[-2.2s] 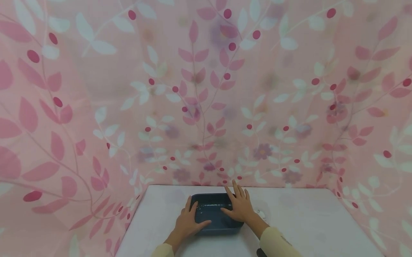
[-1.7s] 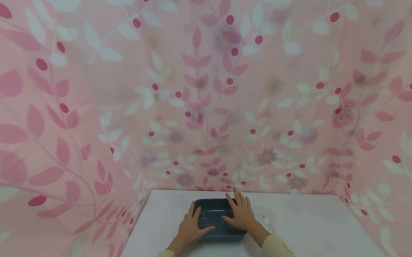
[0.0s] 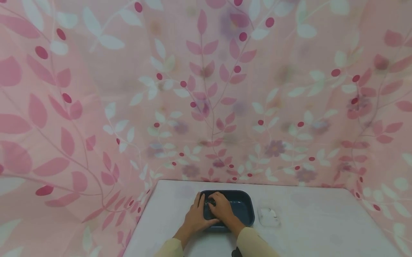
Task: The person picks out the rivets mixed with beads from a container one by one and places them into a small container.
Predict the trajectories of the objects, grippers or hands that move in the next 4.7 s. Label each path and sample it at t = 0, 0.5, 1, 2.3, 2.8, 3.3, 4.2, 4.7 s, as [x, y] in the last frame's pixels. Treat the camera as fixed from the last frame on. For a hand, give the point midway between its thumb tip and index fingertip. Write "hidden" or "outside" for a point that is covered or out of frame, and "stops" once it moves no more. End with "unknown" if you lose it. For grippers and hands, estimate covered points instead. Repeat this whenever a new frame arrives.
small metal rivet: hidden hidden hidden hidden [210, 202] [213, 202] [222, 193] [229, 190]
right hand: [207, 202] [205, 205] [205, 205] [207, 206] [208, 208] [213, 205] [222, 193] [228, 190]

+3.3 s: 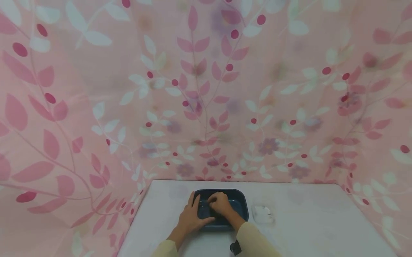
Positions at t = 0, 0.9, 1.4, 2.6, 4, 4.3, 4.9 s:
small metal rivet: [207, 201] [217, 192] [223, 189] [257, 192] [266, 206] hidden hidden
right hand: [208, 204] [216, 192] [222, 189] [257, 193] [267, 206] [263, 195] [245, 183]

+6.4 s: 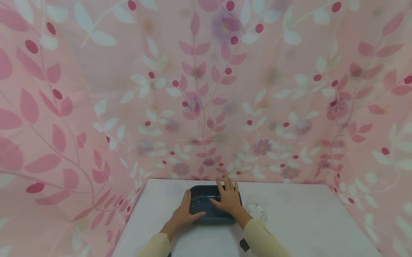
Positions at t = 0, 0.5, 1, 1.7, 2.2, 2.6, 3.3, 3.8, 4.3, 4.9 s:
right hand: [212, 191] [203, 198] [201, 200] [200, 202] [201, 200] [200, 199] [196, 202] stops

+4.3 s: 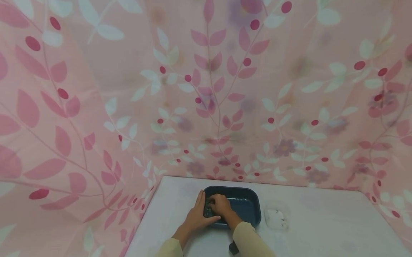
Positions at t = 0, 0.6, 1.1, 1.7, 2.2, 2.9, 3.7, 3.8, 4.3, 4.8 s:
small metal rivet: hidden [211, 205] [212, 205] [216, 202] [224, 195] [246, 188] [276, 194] [278, 197] [279, 206] hidden
right hand: [207, 205] [209, 207] [211, 207] [215, 203] [224, 195] [245, 188] [276, 196] [278, 199] [278, 207] [278, 199]

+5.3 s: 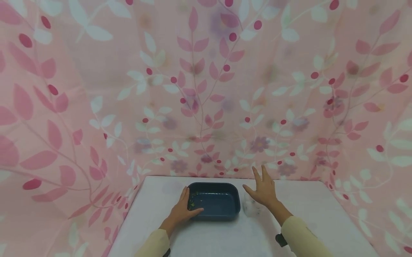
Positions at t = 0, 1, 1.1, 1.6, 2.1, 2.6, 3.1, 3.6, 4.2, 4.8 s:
right hand: [247, 178] [239, 181] [238, 182] [230, 185] [222, 187] [213, 190] [206, 192] [200, 195] [199, 200] [198, 202]

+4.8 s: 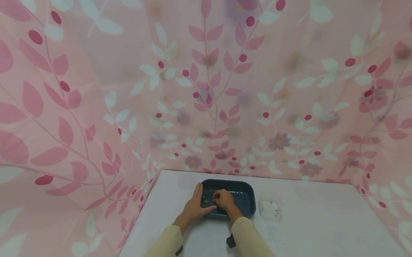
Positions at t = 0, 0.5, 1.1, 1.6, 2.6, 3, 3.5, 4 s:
small metal rivet: [212, 199] [213, 199] [214, 199] [225, 188] [269, 197] hidden hidden hidden
right hand: [212, 201] [213, 201] [213, 200] [224, 189] [269, 198] [254, 190] [220, 191] [212, 191]

